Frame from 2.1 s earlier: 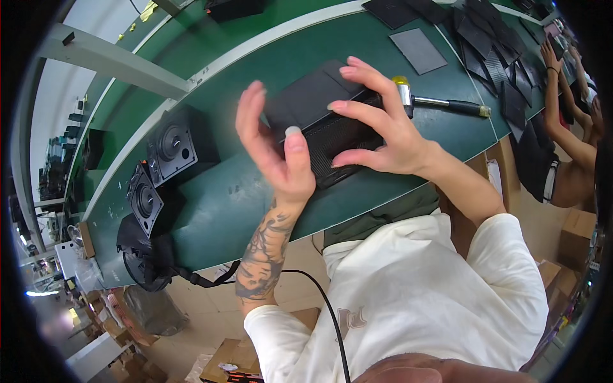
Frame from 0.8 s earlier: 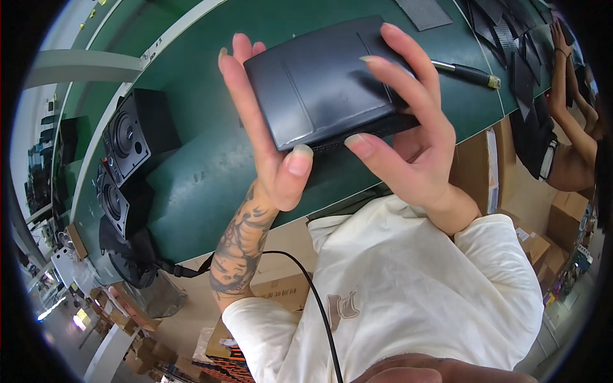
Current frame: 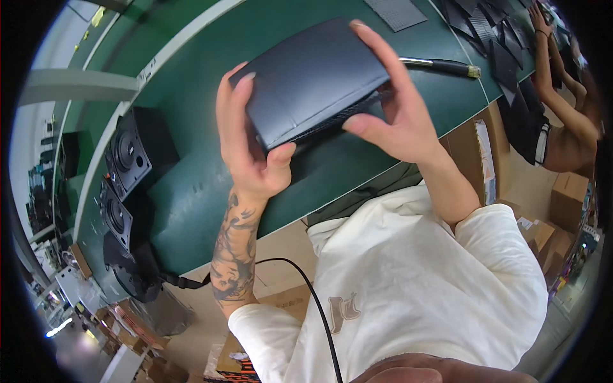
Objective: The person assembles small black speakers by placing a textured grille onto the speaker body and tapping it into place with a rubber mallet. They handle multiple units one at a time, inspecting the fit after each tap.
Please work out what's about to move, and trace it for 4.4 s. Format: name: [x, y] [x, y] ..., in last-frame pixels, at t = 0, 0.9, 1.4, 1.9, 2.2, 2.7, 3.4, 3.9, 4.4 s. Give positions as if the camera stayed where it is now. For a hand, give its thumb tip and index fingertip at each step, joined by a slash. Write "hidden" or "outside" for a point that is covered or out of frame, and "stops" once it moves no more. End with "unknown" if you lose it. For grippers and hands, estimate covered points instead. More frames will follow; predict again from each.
black speaker with grille: [311, 86] [298, 59] [298, 59] [305, 60] [303, 59] [297, 87] [292, 91] [292, 89] [300, 97]
rubber mallet with yellow tip: [423, 63] [423, 63] [423, 63] [423, 63] [423, 63] [423, 63] [410, 64] outside [254, 48]
left hand: [296, 151]/[234, 73] [235, 107]/[238, 61] [255, 114]/[211, 65] [265, 111]/[227, 65] [272, 110]/[232, 65] [249, 110]/[228, 75] [223, 84]/[235, 68] [236, 86]/[237, 64] [260, 92]/[245, 58]
right hand: [341, 126]/[357, 32] [343, 83]/[283, 30] [326, 97]/[335, 9] [322, 92]/[357, 5] [320, 92]/[352, 5] [309, 96]/[316, 40] [401, 74]/[377, 48] outside [251, 52]/[235, 40]

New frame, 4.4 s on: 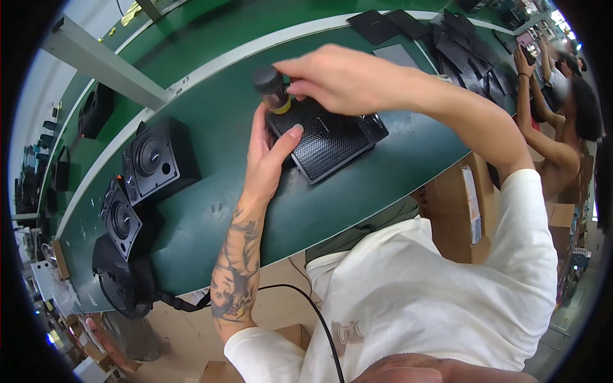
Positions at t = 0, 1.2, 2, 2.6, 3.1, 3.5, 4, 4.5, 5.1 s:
black speaker with grille: [326, 137] [329, 133] [327, 145] [327, 124] [333, 129] [359, 124] [393, 112] [409, 35] outside
rubber mallet with yellow tip: [311, 88] [330, 84] [355, 123] [353, 159] [405, 135] [439, 122] stops
left hand: [296, 128]/[279, 96] [271, 112]/[285, 98] [272, 112]/[286, 102] [269, 110]/[282, 101] [268, 111]/[282, 102] [293, 144]/[274, 96] [314, 169]/[307, 120] [319, 94]/[317, 26] outside
right hand: [297, 91]/[282, 78] [324, 86]/[307, 74] [346, 126]/[320, 109] [341, 164]/[313, 144] [397, 135]/[374, 109] [429, 117]/[421, 96] [408, 168]/[406, 156] [410, 164]/[409, 154] [414, 160]/[409, 152]

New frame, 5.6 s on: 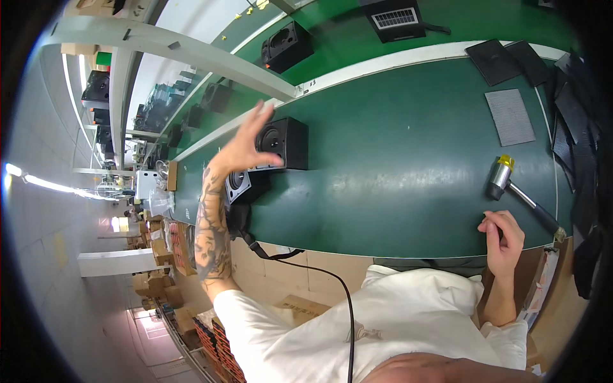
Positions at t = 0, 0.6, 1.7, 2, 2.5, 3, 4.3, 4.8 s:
black speaker with wrist strap: [280, 144] [350, 157] [412, 187] [415, 188] [415, 188] [415, 188] [429, 189] [428, 192]
black mesh grille: [510, 117] [510, 117] [510, 117] [509, 109] [506, 142] [414, 178] [417, 178] [418, 181]
left hand: [281, 161]/[274, 102] [326, 191]/[357, 127] [379, 176]/[370, 145] [351, 138]/[357, 124] [355, 150]/[355, 127] [382, 159]/[386, 155] [390, 162]/[389, 185] [388, 137]/[382, 181]
right hand: [490, 223]/[487, 213] [480, 221]/[479, 209] [461, 184]/[461, 172] [503, 122]/[523, 86] [523, 164]/[496, 108] [430, 210]/[433, 146] [428, 215]/[402, 179] [428, 215]/[402, 181]

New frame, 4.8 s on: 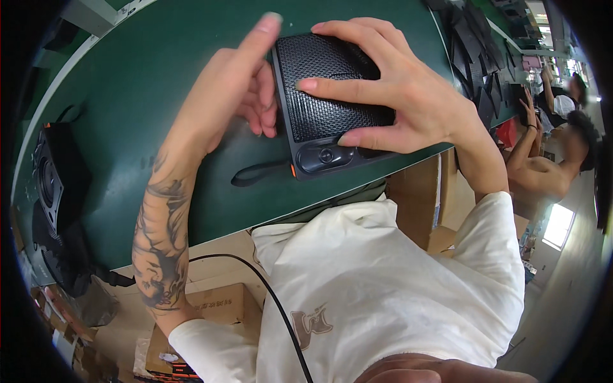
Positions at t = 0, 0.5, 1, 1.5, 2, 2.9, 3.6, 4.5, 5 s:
rubber mallet with yellow tip: [456, 108] [456, 108] [456, 108] [456, 108] [456, 108] [456, 108] [449, 101] outside [291, 10]
black speaker with wrist strap: [333, 105] [333, 112] [324, 110] [319, 92] [304, 59] [319, 68] [281, 75] [288, 71] [289, 80]
black mesh grille: [330, 88] [331, 91] [329, 92] [327, 73] [299, 96] [321, 99] [272, 79] [278, 74] [283, 85]
left hand: [280, 25]/[263, 102] [288, 35]/[268, 106] [301, 126]/[277, 146] [295, 124]/[277, 139] [262, 142]/[260, 157] [299, 111]/[246, 22] [215, 43]/[229, 34] [243, 54]/[237, 28] [250, 54]/[242, 25]
right hand: [353, 133]/[310, 89] [348, 142]/[306, 94] [336, 132]/[302, 65] [366, 108]/[370, 51] [351, 107]/[338, 55] [339, 102]/[372, 36] [422, 89]/[427, 54] outside [268, 14]/[255, 5]

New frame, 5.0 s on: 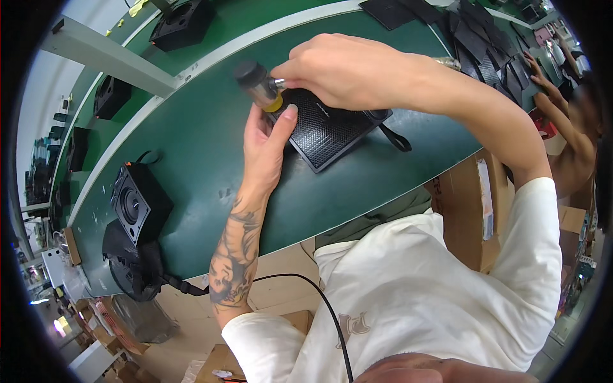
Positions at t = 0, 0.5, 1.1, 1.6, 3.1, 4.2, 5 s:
rubber mallet with yellow tip: [306, 81] [329, 109] [334, 106] [398, 120] [444, 101] [447, 110] [447, 110]
black speaker with wrist strap: [326, 123] [331, 120] [326, 118] [326, 114] [333, 113] [314, 108] outside
black mesh grille: [321, 127] [329, 129] [324, 128] [321, 118] [324, 119] [290, 94] hidden
left hand: [292, 109]/[281, 86] [275, 103]/[290, 87] [273, 104]/[288, 87] [272, 100]/[287, 87] [323, 169]/[301, 106] [265, 141]/[309, 53] outside
right hand: [295, 81]/[285, 74] [343, 112]/[308, 102] [338, 111]/[320, 97] [396, 126]/[377, 108] [435, 100]/[431, 86] [427, 150]/[429, 137] [441, 144]/[436, 135]

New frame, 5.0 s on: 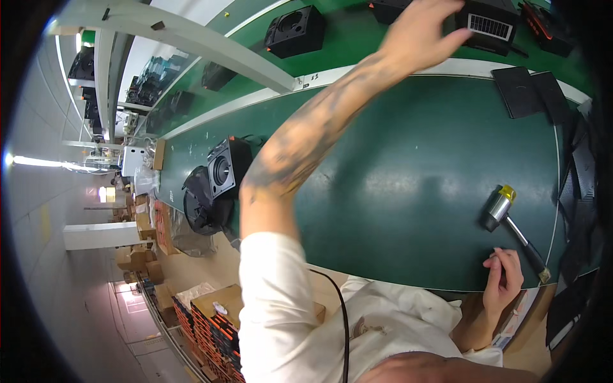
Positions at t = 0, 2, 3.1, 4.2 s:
black speaker with wrist strap: [230, 168] [230, 168] [434, 204] [441, 204]
black mesh grille: [517, 92] [513, 115] [394, 245] [384, 238]
left hand: [460, 40]/[451, 7] [345, 201]/[365, 167] [370, 196]/[365, 225] [385, 207]/[374, 237]
right hand: [495, 260]/[495, 250] [518, 144]/[502, 82] [412, 265]/[394, 226] [403, 240]/[383, 201]

